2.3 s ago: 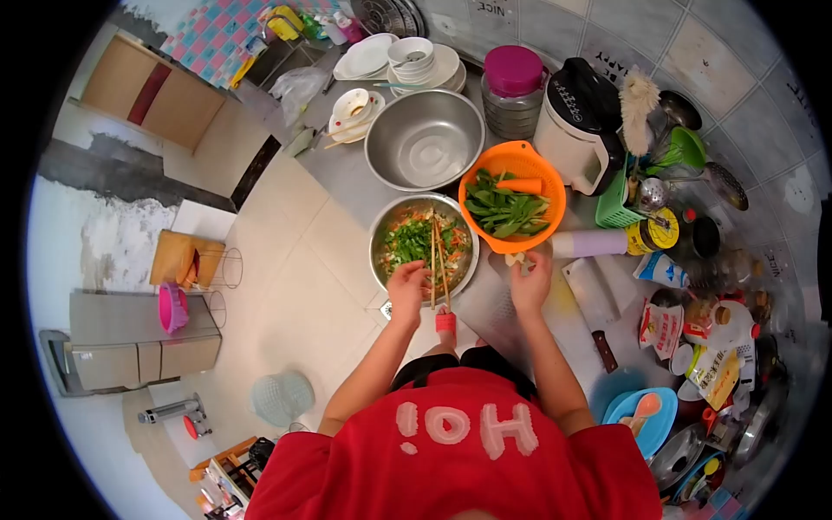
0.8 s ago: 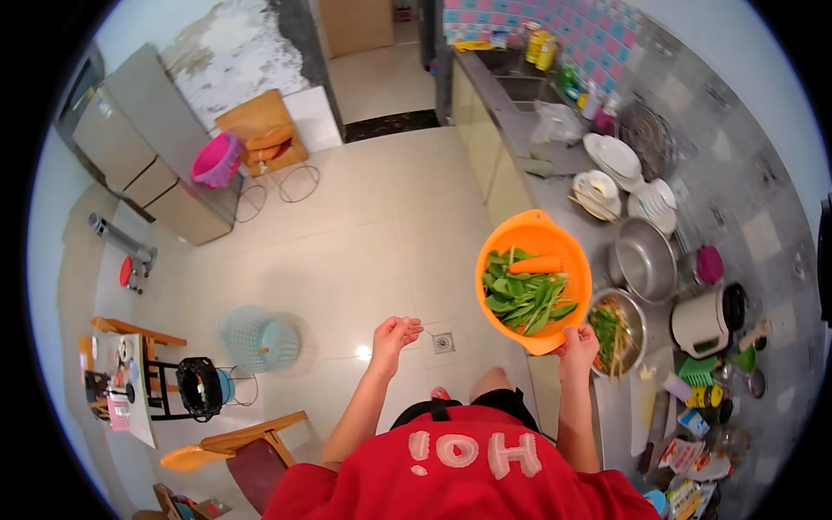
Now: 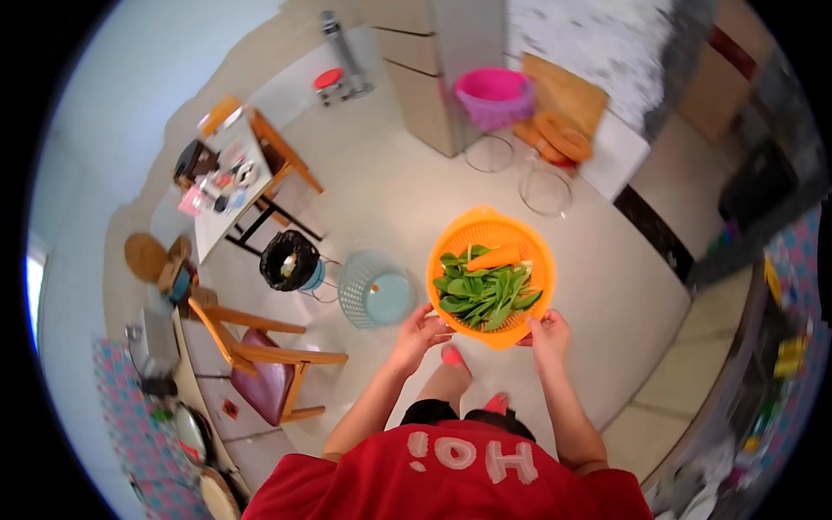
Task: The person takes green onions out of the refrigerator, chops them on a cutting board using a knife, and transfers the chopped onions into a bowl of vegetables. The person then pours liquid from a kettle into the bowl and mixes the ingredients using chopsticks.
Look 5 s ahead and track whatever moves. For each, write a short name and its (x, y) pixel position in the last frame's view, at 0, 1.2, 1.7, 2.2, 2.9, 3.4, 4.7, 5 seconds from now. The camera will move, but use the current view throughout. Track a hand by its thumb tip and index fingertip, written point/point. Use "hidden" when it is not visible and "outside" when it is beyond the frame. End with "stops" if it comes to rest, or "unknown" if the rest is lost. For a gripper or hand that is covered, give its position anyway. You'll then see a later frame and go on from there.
orange colander of vegetables: (490, 277) (300, 84) (303, 44) (317, 34) (346, 23) (350, 16) (385, 13) (391, 8)
refrigerator door: (397, 13) (397, 13) outside outside outside (350, 17) stops
left hand: (444, 319)/(443, 304) (296, 103)/(295, 106) (295, 57)/(295, 58) (304, 45)/(307, 46) (328, 29)/(333, 30) (332, 16)/(340, 16) (363, 10)/(371, 13) (371, 9)/(378, 11)
right hand: (531, 317)/(534, 316) (371, 48)/(373, 47) (376, 14)/(375, 12) (393, 21)/(395, 22) (357, 18)/(362, 16) (335, 25)/(340, 20) (361, 13)/(363, 10) outside

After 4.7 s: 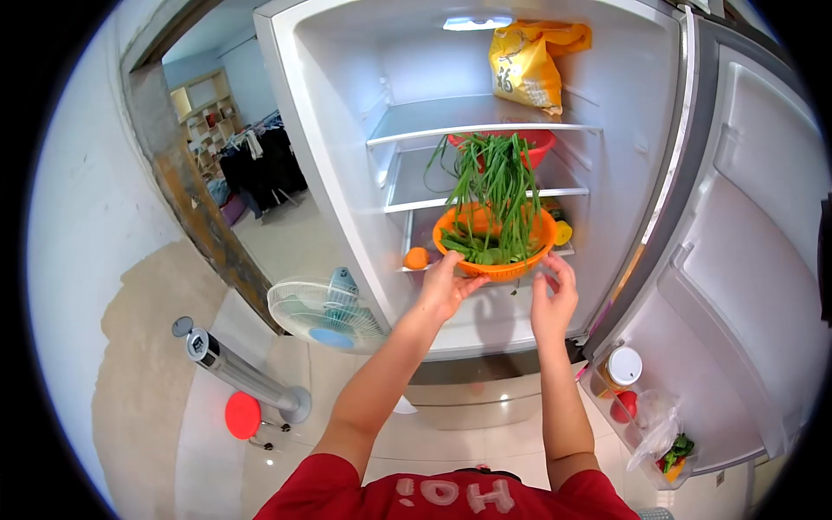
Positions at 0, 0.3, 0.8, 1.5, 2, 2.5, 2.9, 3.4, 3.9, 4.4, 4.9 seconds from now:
orange colander of vegetables: (494, 243) (450, 220) (452, 211) stops
red colander: (503, 148) (503, 148) (506, 146) (508, 315) (502, 337) (505, 329) (504, 322) (501, 317) stops
bunch of green onions: (494, 188) (494, 188) (499, 194) (499, 374) (485, 380) (484, 364) (483, 358) (480, 350) (480, 346) (478, 344) (469, 332)
left hand: (461, 251)/(466, 255) (441, 239)/(448, 240) (445, 266)/(455, 259) (454, 320)/(453, 298) (508, 345)/(500, 327) (503, 316)/(493, 307) (505, 322)/(504, 296) (497, 308)/(501, 298) (504, 307)/(503, 296) (506, 307)/(503, 292) (483, 297)/(482, 285)
right hand: (541, 274)/(546, 259) (543, 195)/(556, 170) (531, 166)/(540, 155) (536, 374)/(547, 366) (510, 395)/(521, 385) (516, 381)/(526, 369) (518, 369)/(534, 338) (517, 360)/(519, 332) (516, 361)/(515, 319) (512, 361)/(506, 327) (511, 354)/(495, 328)

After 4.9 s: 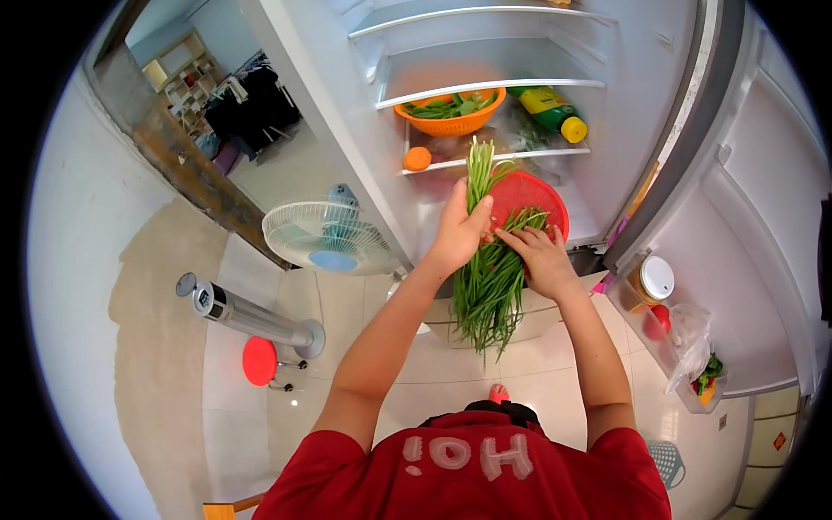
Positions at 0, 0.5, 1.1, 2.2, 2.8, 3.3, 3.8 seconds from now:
refrigerator door: (741, 231) (741, 231) (741, 231) (741, 231) (741, 231) (741, 231) (710, 430)
red colander: (515, 218) (510, 220) (510, 228) (441, 47) (437, 39) stops
bunch of green onions: (477, 240) (284, 315) (390, 328) (402, 280) (483, 310) (447, 369) (380, 411)
left hand: (491, 197)/(489, 185) (291, 281)/(292, 273) (402, 299)/(401, 289) (416, 253)/(414, 236) (501, 292)/(503, 281) (463, 355)/(468, 341) (394, 397)/(396, 386)
right hand: (525, 266)/(506, 236) (528, 271)/(506, 246) (543, 270)/(545, 272) (481, 49)/(480, 28) (658, 348)/(676, 328) (623, 381)/(651, 361) (521, 506)/(516, 508)

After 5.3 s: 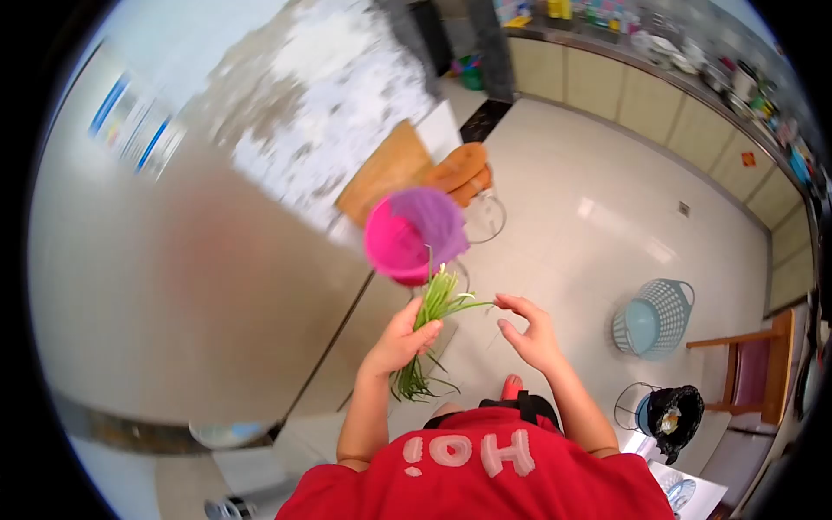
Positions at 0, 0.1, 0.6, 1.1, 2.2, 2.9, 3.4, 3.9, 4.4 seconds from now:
bunch of green onions: (424, 331) (462, 274) (527, 109) (629, 71) (754, 91) (767, 89) (761, 83) (762, 97) (760, 116)
left hand: (440, 324)/(443, 301) (479, 269)/(481, 250) (537, 105)/(540, 102) (638, 70)/(637, 69) (757, 90)/(756, 90) (765, 84)/(765, 85) (758, 77)/(758, 78) (762, 95)/(760, 93) (766, 121)/(763, 113)
right hand: (504, 322)/(502, 296) (544, 276)/(544, 259) (591, 127)/(590, 124) (695, 136)/(695, 135) (778, 165)/(779, 167) (778, 126)/(777, 126) (752, 108)/(751, 108) (774, 135)/(773, 130) (782, 124)/(781, 126)

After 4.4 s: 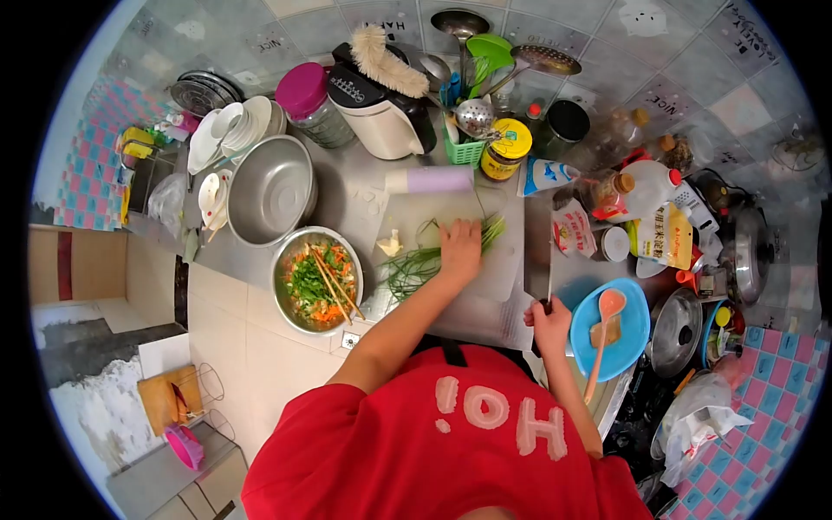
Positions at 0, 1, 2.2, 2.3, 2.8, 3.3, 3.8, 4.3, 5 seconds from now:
bunch of green onions: (442, 255) (437, 257) (453, 243) (447, 253) (430, 267) (417, 246) (456, 248) (421, 260) (435, 249)
cleaver with dark handle: (537, 266) (464, 262) (537, 260) (529, 258) (477, 250) (505, 245) (533, 255) (478, 240) (488, 236)
left hand: (477, 254)/(475, 221) (445, 262)/(443, 249) (486, 242)/(479, 212) (471, 250)/(474, 225) (446, 271)/(454, 250) (432, 243)/(429, 220) (478, 252)/(482, 231) (435, 254)/(435, 237) (463, 248)/(455, 218)
right hand: (535, 301)/(533, 299) (480, 289)/(482, 283) (539, 303)/(541, 300) (534, 301)/(535, 299) (499, 286)/(501, 282) (515, 284)/(515, 283) (536, 295)/(538, 295) (492, 277)/(494, 273) (501, 273)/(503, 274)

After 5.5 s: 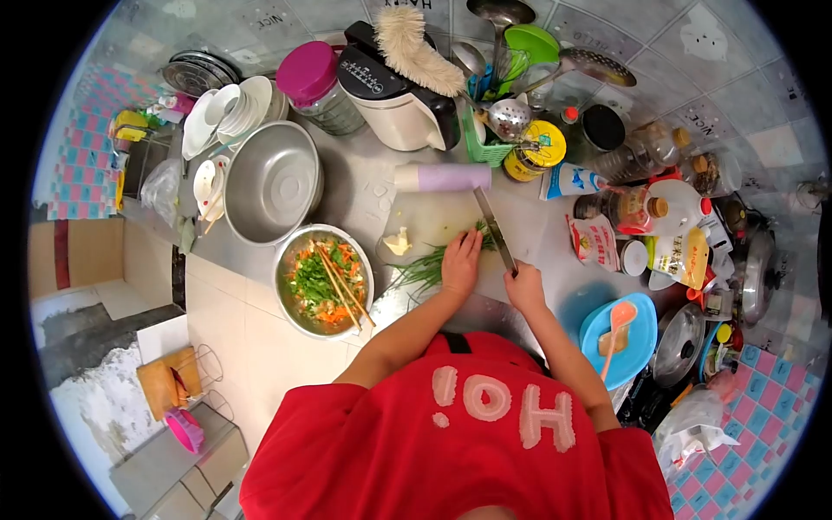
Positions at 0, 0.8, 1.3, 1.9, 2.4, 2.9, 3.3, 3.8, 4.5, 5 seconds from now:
cleaver with dark handle: (495, 234) (490, 241) (488, 242) (484, 242) (492, 232) (482, 239) (485, 237) (486, 235) (473, 232) (467, 233)
left hand: (474, 253)/(478, 232) (472, 254)/(476, 235) (472, 255)/(474, 236) (471, 255)/(471, 237) (475, 261)/(465, 232) (473, 279)/(465, 239) (473, 276)/(465, 239) (466, 290)/(464, 244) (457, 260)/(461, 235) (456, 261)/(455, 235)
right hand: (509, 271)/(510, 267) (506, 279)/(504, 267) (507, 281)/(504, 269) (504, 283)/(503, 273) (507, 273)/(509, 272) (506, 275)/(505, 263) (507, 274)/(505, 268) (504, 273)/(508, 275) (490, 267)/(493, 268) (484, 267)/(487, 268)

